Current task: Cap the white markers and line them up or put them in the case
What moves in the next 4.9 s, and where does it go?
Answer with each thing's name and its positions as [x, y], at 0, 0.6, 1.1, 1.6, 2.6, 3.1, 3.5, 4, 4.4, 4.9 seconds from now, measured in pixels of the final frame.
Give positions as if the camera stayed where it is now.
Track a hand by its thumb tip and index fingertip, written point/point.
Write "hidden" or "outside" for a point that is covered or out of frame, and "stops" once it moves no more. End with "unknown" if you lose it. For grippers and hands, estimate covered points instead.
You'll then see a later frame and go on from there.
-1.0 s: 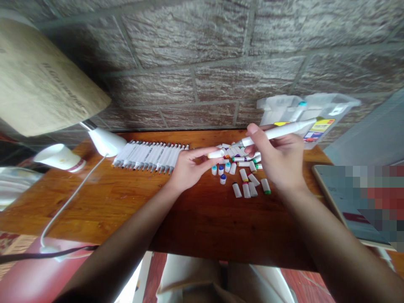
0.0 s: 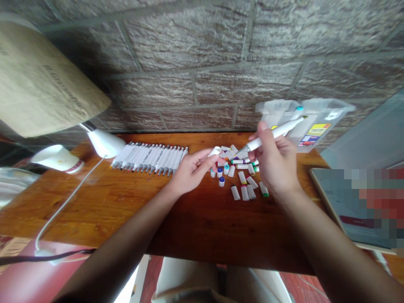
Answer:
white marker with yellow tips: [270, 136] [262, 144] [258, 147] [258, 146] [253, 145] [230, 168] stops
white cap with yellow end: [215, 151] [216, 154] [217, 155] [218, 158] [213, 150] [202, 139] [199, 139] [199, 141] [195, 143] [194, 141]
left hand: [219, 157]/[225, 161] [222, 161]/[224, 159] [222, 164]/[224, 163] [227, 166]/[225, 164] [220, 158]/[214, 154] [201, 141]/[204, 147] [199, 140]/[195, 140] [196, 136]/[192, 149] [190, 129]/[191, 150] [193, 131]/[196, 146]
right hand: [260, 123]/[251, 141] [251, 128]/[254, 142] [247, 132]/[250, 144] [246, 133]/[249, 145] [239, 133]/[240, 151] [214, 166]/[214, 173] [213, 177]/[214, 174] [217, 158]/[220, 171] [214, 162]/[219, 174] [216, 161]/[220, 170]

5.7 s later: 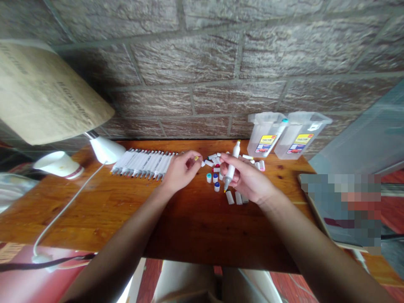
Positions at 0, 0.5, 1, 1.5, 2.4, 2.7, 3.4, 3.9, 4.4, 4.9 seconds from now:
white marker with yellow tips: [232, 166] [232, 166] [223, 168] [206, 174] [192, 161] [188, 158] stops
white cap with yellow end: [197, 158] [203, 169] stops
white cap with yellow end: hidden hidden hidden hidden [233, 180] [237, 173] [220, 158] [209, 170] stops
left hand: [203, 161]/[204, 162] [205, 171]/[208, 166] [206, 159]/[205, 164] [208, 165]/[210, 167] [190, 146]/[192, 151] [186, 142]/[188, 148] [185, 140]/[187, 148] [186, 141]/[188, 149] stops
right hand: [220, 154]/[223, 164] [219, 154]/[222, 161] [213, 168]/[208, 161] [206, 180]/[201, 181] [233, 182]/[231, 181] [232, 177]/[230, 175] [222, 158]/[222, 154] [209, 169]/[207, 167] stops

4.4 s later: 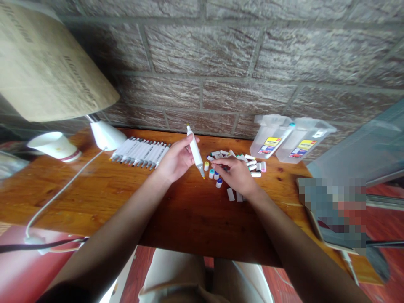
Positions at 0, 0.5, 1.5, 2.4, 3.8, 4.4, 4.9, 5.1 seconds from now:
white cap with yellow end: [250, 157] [250, 157] [250, 162] [226, 161] [225, 170] [212, 179] [213, 179] [210, 177]
right hand: [213, 165]/[209, 164] [213, 165]/[210, 162] [251, 164]/[249, 164] [225, 165]/[221, 160] [227, 173]/[221, 171] [214, 183]/[209, 184] [216, 182]/[212, 183] [210, 179]/[207, 177]

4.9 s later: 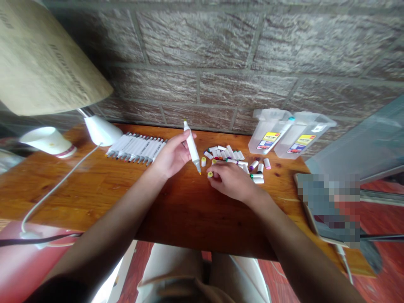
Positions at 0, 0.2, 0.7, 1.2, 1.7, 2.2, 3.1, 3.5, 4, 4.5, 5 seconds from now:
white cap with yellow end: [210, 174] [207, 173] [194, 172] [197, 178] [200, 173] stops
white cap with yellow end: hidden hidden hidden hidden hidden [222, 148] [223, 145] [216, 163] [214, 172] stops
right hand: [213, 177]/[209, 179] [207, 174]/[205, 173] [202, 174]/[201, 173] [198, 180]/[198, 179] [201, 174]/[199, 172] [227, 148]/[223, 150] [223, 150]/[221, 153] [217, 169]/[213, 166] [214, 177]/[211, 175] [266, 123]/[265, 140] [222, 163]/[214, 158]

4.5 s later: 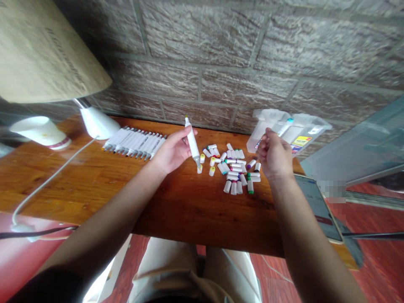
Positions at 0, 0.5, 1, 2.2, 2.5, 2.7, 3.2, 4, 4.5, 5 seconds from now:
white marker with yellow tips: [193, 142] [193, 143] [198, 144] [187, 133] [189, 132] [195, 135] [187, 130] [194, 134] [201, 142] [185, 126]
white cap with yellow end: [212, 170] [212, 170] [212, 170] [212, 153] [210, 153] [208, 155] [213, 152] [213, 148] [221, 156] [205, 129]
left hand: [196, 126]/[196, 134] [196, 125]/[196, 135] [203, 129]/[201, 138] [186, 117]/[180, 130] [188, 118]/[184, 131] [196, 124]/[193, 131] [184, 115]/[184, 126] [204, 136]/[207, 138] [209, 149]/[213, 144] [193, 127]/[192, 122]
right hand: [267, 123]/[265, 139] [221, 161]/[214, 155] [214, 162]/[213, 163] [216, 155]/[209, 154] [213, 154]/[207, 154] [211, 156]/[205, 157] [217, 151]/[212, 154] [218, 150]/[215, 148] [211, 159]/[210, 159] [231, 138]/[212, 147]

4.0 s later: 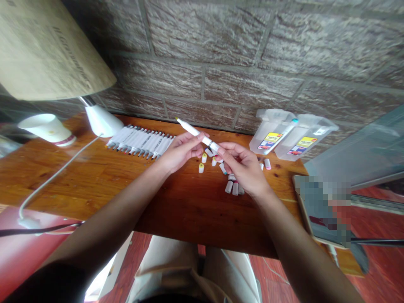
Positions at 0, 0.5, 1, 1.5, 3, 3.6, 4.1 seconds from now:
white marker with yellow tips: [196, 134] [202, 142] [187, 125] [196, 134] [208, 140] [241, 136] [230, 143]
white cap with yellow end: [215, 147] [223, 156] [207, 128] [218, 146] hidden [235, 157] [232, 163]
left hand: [206, 136]/[209, 137] [211, 149]/[214, 144] [195, 127]/[194, 121] [205, 138]/[206, 133] [216, 153]/[220, 161] [209, 137]/[208, 148] [209, 136]/[207, 145]
right hand: [219, 149]/[216, 147] [212, 158]/[212, 159] [233, 138]/[213, 146] [217, 152]/[218, 144] [208, 164]/[207, 143] [241, 137]/[227, 140] [234, 141]/[220, 147]

